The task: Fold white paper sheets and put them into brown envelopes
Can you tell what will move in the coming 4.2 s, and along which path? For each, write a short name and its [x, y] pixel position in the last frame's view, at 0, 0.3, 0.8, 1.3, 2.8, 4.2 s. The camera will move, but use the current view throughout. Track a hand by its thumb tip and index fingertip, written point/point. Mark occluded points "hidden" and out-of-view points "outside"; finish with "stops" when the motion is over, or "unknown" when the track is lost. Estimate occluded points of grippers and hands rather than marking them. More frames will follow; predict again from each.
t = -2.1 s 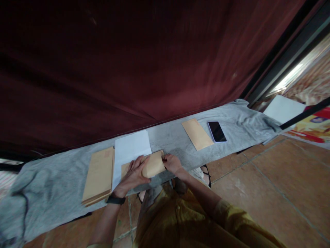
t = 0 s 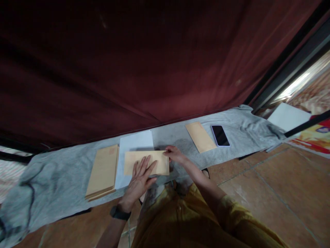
brown envelope: [147, 163] [168, 140] [171, 144] [172, 146] stops
left hand: [154, 176]/[156, 162] [152, 170]/[151, 157] [168, 173]/[171, 161] [172, 171]/[174, 161] stops
right hand: [164, 153]/[166, 154] [180, 148]/[183, 150] [181, 154]/[184, 157] [183, 160]/[183, 160] [169, 161]/[162, 159] [177, 146]/[174, 140]

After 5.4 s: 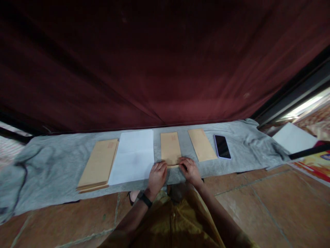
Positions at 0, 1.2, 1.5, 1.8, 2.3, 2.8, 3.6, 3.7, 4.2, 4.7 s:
left hand: [166, 168]/[169, 167] [177, 180]/[177, 170] [177, 180]/[177, 169] [175, 181]/[176, 169] [173, 181]/[172, 169] [170, 181]/[168, 168] [171, 180]/[169, 167] [171, 179]/[168, 167] [164, 167]/[165, 163] [165, 165]/[162, 165]
right hand: [180, 166]/[179, 166] [180, 165]/[179, 165] [180, 169]/[177, 164] [177, 176]/[172, 167] [178, 176]/[174, 166] [181, 176]/[178, 166] [176, 177]/[173, 167] stops

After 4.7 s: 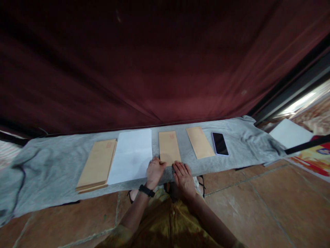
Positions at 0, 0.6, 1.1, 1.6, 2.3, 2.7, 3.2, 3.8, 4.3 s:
brown envelope: [169, 148] [170, 146] [177, 146] [174, 150] [171, 150] [170, 151] [172, 150] [179, 151] [201, 135]
left hand: [164, 164]/[161, 163] [172, 161]/[168, 162] [172, 163]/[171, 166] [175, 166]/[172, 171] [171, 166]/[168, 172] [171, 167]/[168, 171] [172, 165]/[169, 170] [182, 169]/[179, 172] [175, 169]/[173, 169]
right hand: [176, 174]/[173, 165] [177, 169]/[174, 162] [179, 164]/[179, 168] unknown

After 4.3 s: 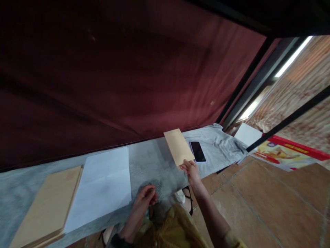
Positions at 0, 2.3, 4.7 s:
brown envelope: [179, 147] [180, 153] [180, 153]
left hand: [156, 189]/[155, 189] [154, 196]/[154, 197] [116, 209]/[98, 199]
right hand: [183, 161]/[187, 165] [185, 168]/[185, 170] [125, 193]/[123, 195]

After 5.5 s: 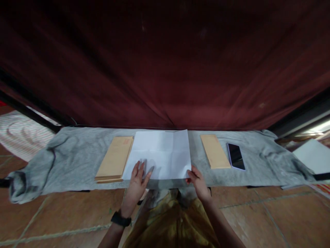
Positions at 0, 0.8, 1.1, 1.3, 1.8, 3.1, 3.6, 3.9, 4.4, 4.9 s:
white paper sheet: [165, 154] [185, 155] [186, 155] [186, 155] [185, 153] [184, 154] [185, 156] [183, 157] [184, 158] [189, 152]
left hand: [148, 174]/[145, 162] [170, 175]/[171, 164] [173, 174]/[175, 165] [176, 171]/[179, 161] [184, 163]/[186, 153] [171, 156]/[169, 150] [173, 154]/[171, 154] [172, 154]/[169, 154] [171, 158]/[170, 156] [175, 154]/[174, 150]

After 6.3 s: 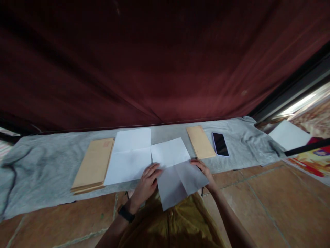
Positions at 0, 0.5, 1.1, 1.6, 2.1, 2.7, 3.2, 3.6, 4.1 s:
white paper sheet: [174, 167] [172, 157] [170, 152] stops
left hand: [154, 180]/[164, 172] [157, 170]/[159, 170] [156, 165]/[154, 167] [156, 165]/[157, 158] [170, 163]/[173, 151] [170, 165]/[166, 152] [170, 167]/[167, 153] [169, 162]/[167, 152] [168, 157]/[169, 148]
right hand: [194, 172]/[191, 165] [191, 160]/[190, 157] [187, 156]/[191, 147] [187, 157]/[188, 150] [167, 155]/[165, 148] [180, 152]/[180, 145] [189, 152]/[186, 147] [187, 154]/[186, 148] [173, 154]/[169, 147]

